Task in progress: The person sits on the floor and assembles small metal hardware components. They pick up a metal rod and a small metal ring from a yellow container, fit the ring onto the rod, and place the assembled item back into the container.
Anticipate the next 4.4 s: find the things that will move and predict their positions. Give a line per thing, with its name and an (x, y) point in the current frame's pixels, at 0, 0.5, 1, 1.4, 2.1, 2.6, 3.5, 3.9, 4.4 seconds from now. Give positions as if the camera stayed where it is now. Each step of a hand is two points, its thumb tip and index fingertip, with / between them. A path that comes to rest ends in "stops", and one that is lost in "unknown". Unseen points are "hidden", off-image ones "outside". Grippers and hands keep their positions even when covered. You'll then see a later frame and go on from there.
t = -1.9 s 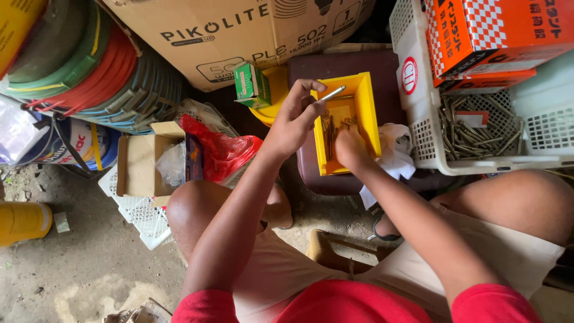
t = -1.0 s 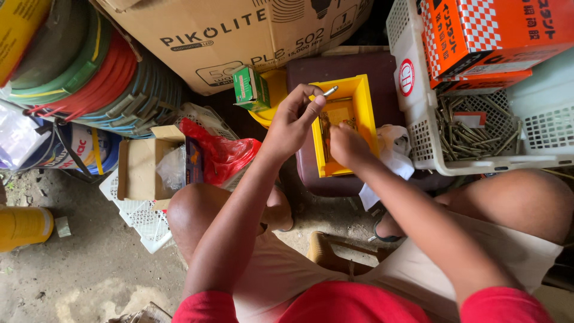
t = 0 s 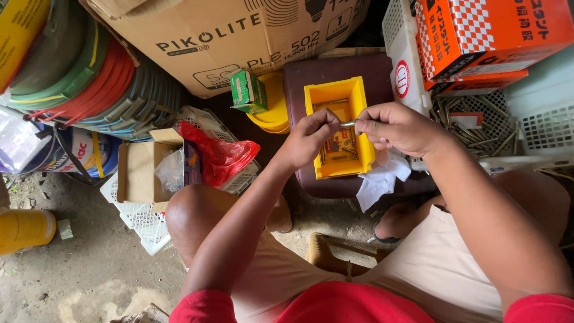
left hand: (333, 125)/(337, 132) (336, 124)/(338, 132) (336, 127)/(338, 136) (337, 128)/(341, 136) (335, 123)/(340, 132) (340, 125)/(348, 132) (338, 124)/(342, 120) stops
right hand: (359, 126)/(356, 135) (359, 121)/(362, 105) (354, 124)/(352, 117) (360, 126)/(353, 117) (373, 110)/(365, 106) (369, 116)/(366, 111) (372, 101)/(374, 125) (366, 115)/(370, 123) (367, 127)/(371, 107)

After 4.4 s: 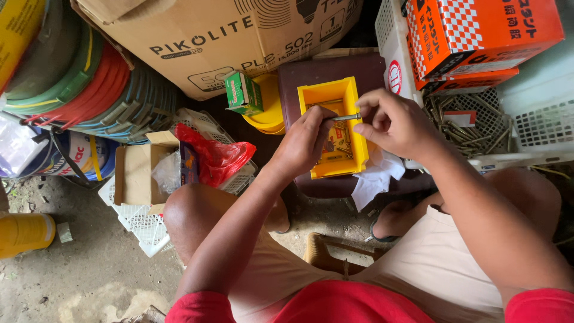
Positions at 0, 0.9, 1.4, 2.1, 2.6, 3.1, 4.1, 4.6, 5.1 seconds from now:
silver metal rod (anchor bolt): (343, 118) (382, 111) (456, 124) hidden hidden hidden hidden hidden hidden
left hand: (331, 121)/(334, 117) (370, 118)/(370, 114) (345, 93)/(343, 91) (294, 87)/(293, 86) stops
right hand: (358, 127)/(362, 107) (389, 116)/(390, 100) (455, 100)/(459, 98) (380, 103)/(376, 95) (332, 120)/(331, 125) (336, 134)/(337, 144) (346, 107)/(337, 103) (332, 100)/(330, 108) (328, 134)/(331, 135)

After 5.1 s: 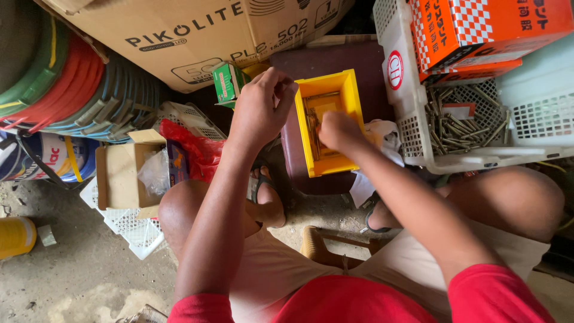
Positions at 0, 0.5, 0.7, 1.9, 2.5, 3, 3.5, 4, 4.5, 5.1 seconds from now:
silver metal rod (anchor bolt): hidden hidden hidden (285, 58) (295, 60) (326, 88) (334, 99) (350, 98) (350, 99) (331, 90)
left hand: (293, 87)/(288, 83) (293, 91)/(288, 86) (297, 97)/(292, 93) (289, 79)/(295, 74) (288, 83)/(294, 76) (306, 96)/(314, 88) (312, 103)/(319, 97) (326, 115)/(337, 109) (334, 116)/(345, 100) (320, 98)/(329, 103)
right hand: (325, 128)/(328, 128) (327, 141)/(325, 139) (323, 133)/(326, 135) (332, 111)/(332, 112) (312, 116)/(312, 113) (354, 92)/(356, 84) (364, 101)/(368, 97) (363, 92)/(362, 87) (343, 111)/(340, 96) (340, 106)/(335, 100)

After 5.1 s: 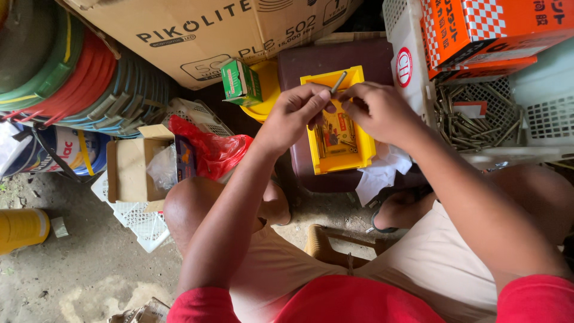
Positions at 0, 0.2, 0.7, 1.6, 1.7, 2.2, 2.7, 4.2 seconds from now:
silver metal rod (anchor bolt): (337, 85) (327, 77) (309, 64) (302, 65) stops
left hand: (326, 93)/(335, 98) (317, 89)/(326, 89) (305, 81)/(313, 75) (298, 79)/(307, 74) (299, 81)/(307, 74) stops
right hand: (346, 101)/(341, 95) (341, 114)/(340, 112) (340, 118)/(340, 122) (336, 102)/(326, 115) (332, 106)/(325, 116) (317, 121)/(330, 113) (315, 128)/(318, 118) (331, 129)/(333, 131)

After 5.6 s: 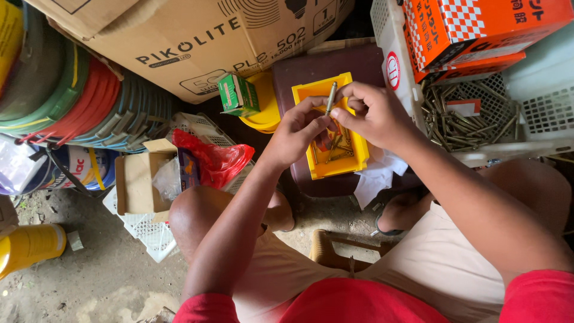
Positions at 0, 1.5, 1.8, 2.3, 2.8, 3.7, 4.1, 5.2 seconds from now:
silver metal rod (anchor bolt): (331, 100) (294, 86) (287, 87) (298, 96) (327, 119) (330, 109) (327, 106) (340, 119)
small metal nut: hidden hidden hidden hidden hidden hidden (351, 95) (355, 115)
left hand: (328, 119)/(335, 105) (291, 98)/(295, 91) (284, 100)/(289, 92) (295, 105)/(299, 97) (317, 125)/(322, 116) (322, 122)/(329, 116) (314, 117)/(326, 113) (328, 126)/(330, 121)
right hand: (338, 110)/(339, 105) (330, 115)/(332, 118) (337, 121)/(335, 126) (322, 112)/(318, 110) (339, 119)/(341, 123) (358, 88)/(353, 90) (352, 97)/(345, 90) (350, 100)/(365, 126)

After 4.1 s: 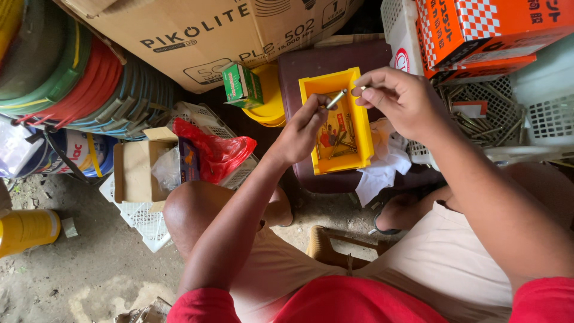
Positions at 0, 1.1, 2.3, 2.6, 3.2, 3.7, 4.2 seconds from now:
silver metal rod (anchor bolt): (335, 100) (349, 113) (346, 108) (349, 111) (353, 107) (355, 105) (364, 102)
small metal nut: (361, 89) (365, 110) (360, 105) (362, 105) (367, 104) (370, 103) (377, 99)
left hand: (322, 110)/(334, 107) (337, 119)/(338, 115) (333, 114)/(333, 111) (337, 115)/(337, 112) (342, 112)/(343, 108) (344, 112)/(344, 106) (351, 108)/(351, 104)
right hand: (363, 91)/(355, 83) (361, 94)/(374, 122) (360, 106)/(367, 105) (363, 97)/(371, 116) (369, 96)/(374, 109) (372, 101)/(377, 109) (376, 108)/(386, 102)

